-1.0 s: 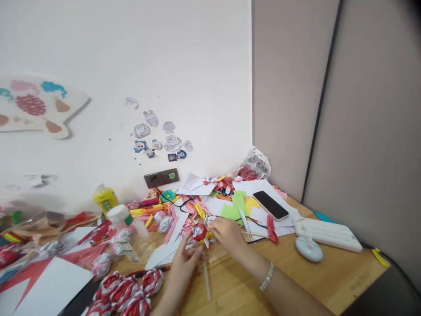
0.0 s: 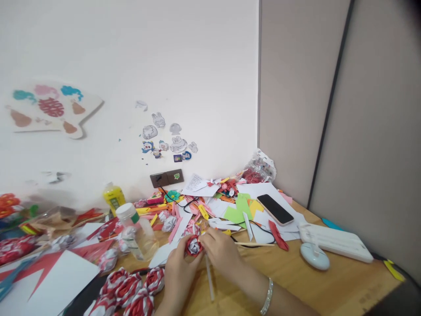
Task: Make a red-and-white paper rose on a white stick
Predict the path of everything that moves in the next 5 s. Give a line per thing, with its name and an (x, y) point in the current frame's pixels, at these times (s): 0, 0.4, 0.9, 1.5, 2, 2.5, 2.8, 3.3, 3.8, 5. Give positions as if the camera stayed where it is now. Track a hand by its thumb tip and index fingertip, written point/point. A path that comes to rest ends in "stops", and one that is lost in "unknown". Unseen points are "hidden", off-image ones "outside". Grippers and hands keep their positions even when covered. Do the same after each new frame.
thin wooden skewer: (238, 243) (236, 243) (239, 249) (242, 251) (244, 256) (245, 256) (246, 256) (247, 255) (244, 252) (243, 248)

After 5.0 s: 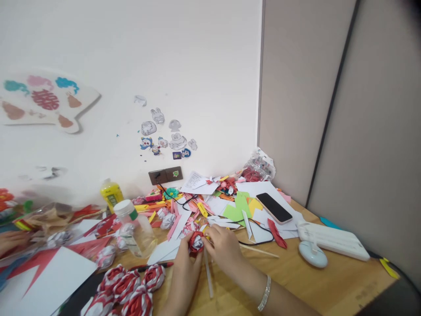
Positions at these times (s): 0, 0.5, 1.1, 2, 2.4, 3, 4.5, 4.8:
right hand: (204, 236)/(206, 238) (206, 235)/(198, 235) (204, 237)/(203, 241) (207, 239)/(202, 241) (206, 238)/(203, 242) (205, 236)/(208, 243) (210, 229)/(205, 230) (205, 236)/(203, 240)

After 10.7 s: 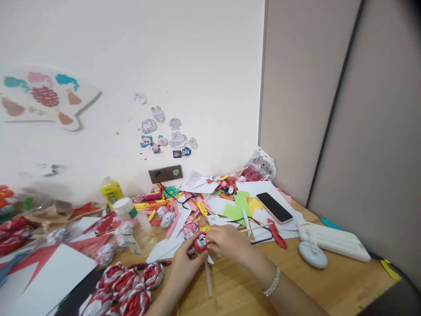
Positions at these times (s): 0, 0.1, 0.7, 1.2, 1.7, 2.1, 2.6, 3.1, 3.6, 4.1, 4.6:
red-and-white paper rose: (200, 243) (200, 243) (200, 242) (195, 241) (193, 237) (192, 235) (203, 244) stops
left hand: (206, 250)/(202, 232) (206, 250)/(202, 233) (206, 250)/(202, 233) (203, 245)/(198, 233) (201, 241)/(197, 234) (200, 240)/(196, 231) (204, 252)/(205, 232) stops
right hand: (208, 244)/(209, 245) (208, 243)/(209, 245) (207, 246)/(209, 244) (206, 245)/(206, 245) (206, 243)/(197, 236) (207, 241)/(196, 233) (207, 235)/(209, 235) (208, 234)/(210, 236) (208, 232)/(210, 235) (209, 232)/(210, 233) (208, 233)/(209, 237)

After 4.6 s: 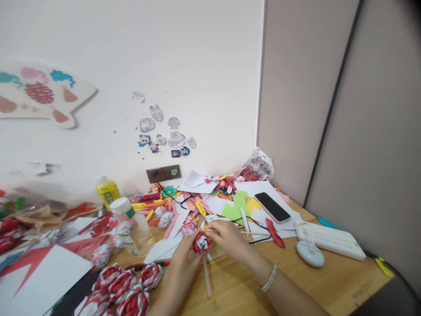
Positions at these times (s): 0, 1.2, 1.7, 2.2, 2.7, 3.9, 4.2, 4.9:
red-and-white paper rose: (201, 242) (203, 245) (200, 239) (198, 234) (192, 235) (197, 245) stops
left hand: (202, 249)/(201, 230) (203, 252)/(204, 233) (202, 247)/(197, 226) (199, 243)/(193, 227) (200, 242)/(190, 223) (195, 249)/(199, 232) (195, 249)/(198, 230) (195, 248)/(201, 232)
right hand: (207, 233)/(208, 237) (206, 234)/(208, 237) (213, 232)/(203, 232) (214, 226)/(206, 224) (208, 236)/(203, 239) (205, 237)/(205, 240) stops

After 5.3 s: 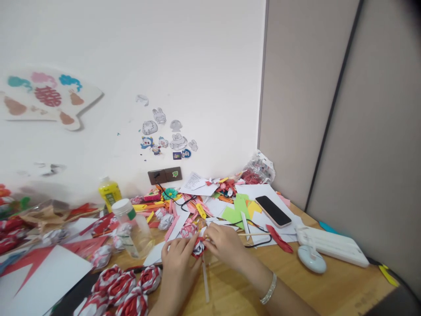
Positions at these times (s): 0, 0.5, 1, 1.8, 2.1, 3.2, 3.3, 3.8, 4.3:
red-and-white paper rose: (197, 248) (196, 247) (196, 245) (196, 246) (196, 247) (189, 243) (189, 243) (194, 241) (195, 243)
thin wooden skewer: (239, 234) (239, 237) (239, 237) (239, 236) (239, 237) (238, 243) (238, 243) (239, 248) (238, 247)
left hand: (194, 251)/(199, 234) (194, 249)/(197, 234) (193, 249)/(196, 232) (193, 250)/(197, 233) (193, 251)/(197, 234) (198, 245)/(190, 230) (196, 245)/(187, 229) (195, 246)/(194, 230) (195, 249)/(196, 233)
right hand: (204, 240)/(206, 239) (204, 238)/(205, 241) (204, 240)/(204, 240) (205, 238)/(205, 239) (205, 238)/(204, 242) (204, 238)/(200, 238) (202, 240)/(198, 240) (205, 235)/(202, 229) (202, 238)/(200, 240)

